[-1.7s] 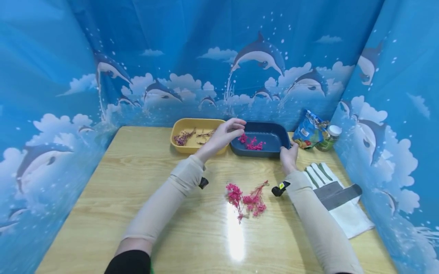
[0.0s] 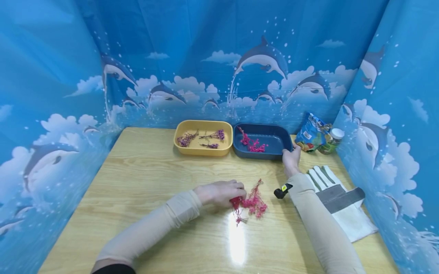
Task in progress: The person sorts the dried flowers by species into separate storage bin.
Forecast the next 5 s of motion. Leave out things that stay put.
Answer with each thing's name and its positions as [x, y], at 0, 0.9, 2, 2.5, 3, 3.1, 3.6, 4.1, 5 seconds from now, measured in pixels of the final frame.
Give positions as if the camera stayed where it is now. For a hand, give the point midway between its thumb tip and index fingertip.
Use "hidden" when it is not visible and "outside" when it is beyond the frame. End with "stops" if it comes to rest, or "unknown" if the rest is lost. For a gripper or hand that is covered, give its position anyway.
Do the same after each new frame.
pink dried flower sprig: [237, 204] [230, 206] [226, 211] [228, 208] [225, 208] [224, 205] [218, 193] [217, 190] [229, 145]
pink dried flower sprig: [255, 202] [255, 202] [241, 209] [239, 210] [235, 213] stops
left hand: [237, 205] [233, 205] [232, 207] [237, 201] [239, 196] [237, 193] [222, 195] [216, 189] [229, 145]

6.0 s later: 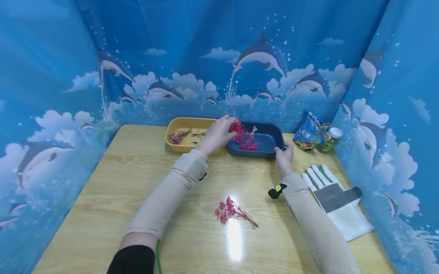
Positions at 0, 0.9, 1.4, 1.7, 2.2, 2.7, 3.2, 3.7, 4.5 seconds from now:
pink dried flower sprig: [239, 129] [249, 126] [251, 136] stops
left hand: [237, 128] [246, 124] [246, 121] [244, 120] [248, 132] [247, 158] [247, 190] [238, 214] [237, 211]

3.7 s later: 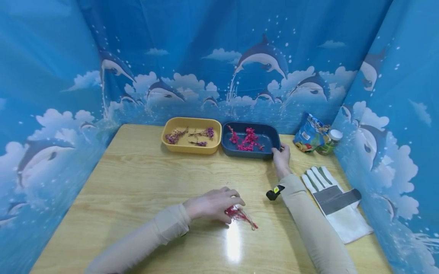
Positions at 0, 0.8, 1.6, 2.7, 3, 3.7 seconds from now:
pink dried flower sprig: [235, 214] [238, 212] [239, 180] [245, 146] [248, 137] [252, 130]
left hand: [238, 215] [237, 212] [239, 182] [239, 149] [242, 141] [248, 131]

